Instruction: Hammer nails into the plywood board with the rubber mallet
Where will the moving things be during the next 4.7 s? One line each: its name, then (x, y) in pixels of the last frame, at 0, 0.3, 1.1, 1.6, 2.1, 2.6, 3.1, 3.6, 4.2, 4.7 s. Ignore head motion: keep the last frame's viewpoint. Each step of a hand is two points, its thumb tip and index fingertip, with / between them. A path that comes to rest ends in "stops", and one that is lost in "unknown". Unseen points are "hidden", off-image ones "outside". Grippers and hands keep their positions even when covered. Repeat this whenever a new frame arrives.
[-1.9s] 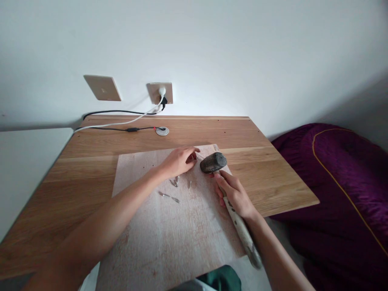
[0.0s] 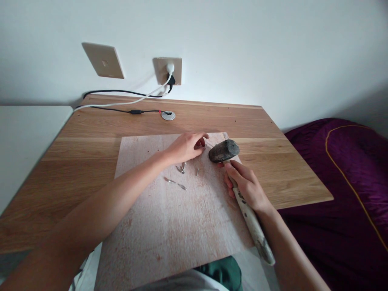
rubber mallet: (240, 196) (240, 197) (240, 198) (240, 198) (240, 198) (240, 199) (240, 197) (224, 184) (224, 180) (223, 185)
small metal nail: (182, 167) (182, 167) (182, 167) (188, 161) (197, 139) (197, 143) (197, 142) stops
left hand: (201, 148)/(209, 140) (202, 155)/(201, 148) (185, 161)/(190, 164) (183, 165)/(190, 165) (194, 146)/(198, 146) (193, 149)/(196, 149) (192, 148)/(198, 143) stops
right hand: (222, 162)/(221, 171) (223, 162)/(219, 170) (223, 162)/(222, 173) (223, 162)/(225, 174) (223, 161)/(225, 173) (223, 161)/(223, 173) (221, 157)/(219, 165) (202, 147)/(202, 157) (210, 144)/(207, 151) (203, 146)/(204, 158)

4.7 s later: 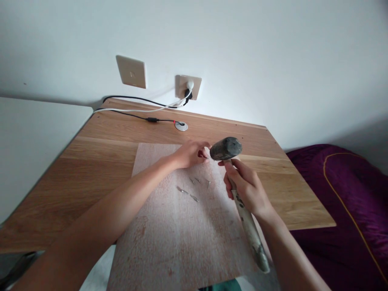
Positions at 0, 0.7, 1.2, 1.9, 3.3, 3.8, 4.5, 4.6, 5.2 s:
rubber mallet: (240, 200) (247, 198) (240, 203) (238, 203) (243, 217) stops
small metal nail: (209, 183) (209, 183) (209, 183) (209, 183) hidden (208, 148) (205, 151) (205, 151) (202, 155)
left hand: (205, 159)/(212, 155) (205, 160)/(213, 153) (204, 160)/(212, 154) (203, 159)/(212, 153) (210, 186)/(216, 188) (205, 154)/(205, 155) (196, 155)/(198, 159) (196, 155)/(197, 160) (199, 159)/(198, 160)
right hand: (222, 161)/(219, 171) (229, 158)/(223, 165) (223, 162)/(219, 171) (221, 163)/(219, 173) (230, 177)/(231, 194) (231, 177)/(225, 185) stops

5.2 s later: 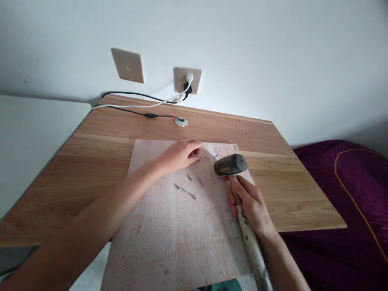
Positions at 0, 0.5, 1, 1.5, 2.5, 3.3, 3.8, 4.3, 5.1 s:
rubber mallet: (242, 217) (240, 218) (231, 202) (226, 196) (224, 199) (223, 204) (228, 216) stops
left hand: (197, 156)/(196, 157) (196, 156)/(197, 155) (193, 155)/(201, 149) (195, 156)/(202, 149) (192, 155)/(202, 148) (191, 154)/(201, 146) (194, 158)/(197, 154) (186, 176)/(190, 180) (184, 177)/(187, 180)
right hand: (230, 175)/(222, 181) (227, 176)/(223, 182) (212, 158)/(210, 168) (210, 156)/(212, 169) (208, 161)/(209, 174) (206, 164)/(210, 178) (213, 172)/(214, 184) (212, 172)/(211, 182) (214, 172)/(216, 186)

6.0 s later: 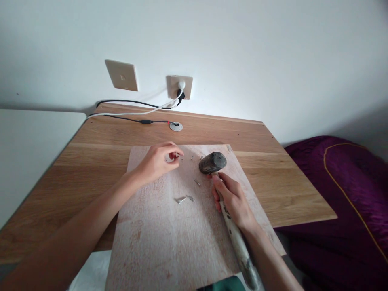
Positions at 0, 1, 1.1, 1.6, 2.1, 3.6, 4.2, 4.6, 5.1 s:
rubber mallet: (226, 214) (227, 215) (227, 215) (226, 216) (226, 216) (226, 208) (217, 201) (217, 201) (213, 203)
left hand: (177, 159)/(183, 158) (180, 157)/(185, 159) (181, 157)/(186, 158) (184, 159)/(189, 162) (184, 158)/(188, 160) (181, 159)/(184, 160) (181, 159)/(182, 161) (180, 159)/(183, 161) (178, 160)/(183, 163)
right hand: (211, 174)/(214, 188) (211, 175)/(214, 188) (211, 174)/(215, 189) (210, 175)/(215, 189) (210, 174)/(214, 188) (202, 167)/(202, 174) (192, 163)/(197, 176) (191, 163)/(196, 176) (189, 167)/(194, 180)

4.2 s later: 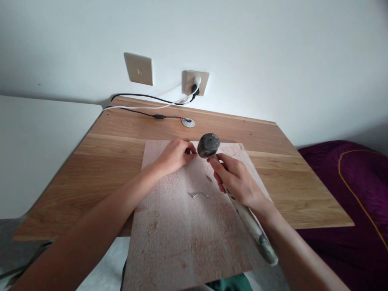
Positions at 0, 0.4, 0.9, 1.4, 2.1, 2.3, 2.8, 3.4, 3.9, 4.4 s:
rubber mallet: (233, 196) (233, 197) (229, 199) (230, 199) (244, 215) stops
small metal nail: (209, 178) (209, 178) (209, 178) (209, 178) (210, 171) (210, 169) (187, 145) (189, 151) stops
left hand: (193, 155)/(195, 156) (192, 155)/(195, 157) (190, 155)/(195, 158) (191, 155)/(193, 158) (211, 182)/(206, 183) (209, 172)/(207, 173) (186, 145)/(189, 144) (187, 153)/(189, 155) (190, 156)/(187, 155) (190, 156)/(186, 156)
right hand: (208, 158)/(212, 172) (207, 158)/(211, 172) (205, 161)/(209, 175) (205, 161)/(208, 174) (229, 174)/(231, 190) (230, 173)/(233, 189) (231, 173)/(230, 187) (231, 174)/(229, 187) (230, 173)/(227, 185) (231, 173)/(226, 184)

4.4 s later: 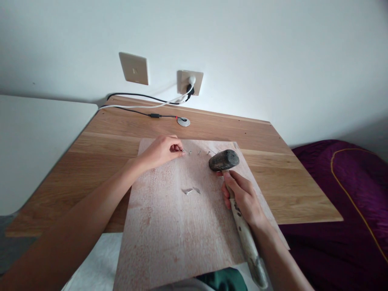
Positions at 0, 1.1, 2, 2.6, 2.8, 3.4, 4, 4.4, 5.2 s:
rubber mallet: (236, 212) (210, 190) (213, 191) (221, 185) (220, 184) (222, 186) (222, 188) (222, 188) (215, 191)
small metal nail: (187, 191) (187, 191) (187, 191) (187, 191) (187, 191) (179, 167) (172, 148) (173, 149) (175, 147)
left hand: (184, 154)/(181, 154) (179, 154)/(181, 156) (179, 155)/(182, 155) (179, 177)/(186, 181) (188, 194)/(185, 195) (185, 186)/(188, 191) (171, 150)/(174, 149) (172, 151)/(176, 151) (172, 152)/(178, 145)
right hand: (223, 170)/(219, 181) (192, 155)/(194, 168) (196, 155)/(198, 167) (211, 152)/(205, 160) (211, 152)/(204, 160) (211, 152)/(205, 161) (211, 153)/(205, 161) (211, 153)/(204, 161) (195, 151)/(193, 162)

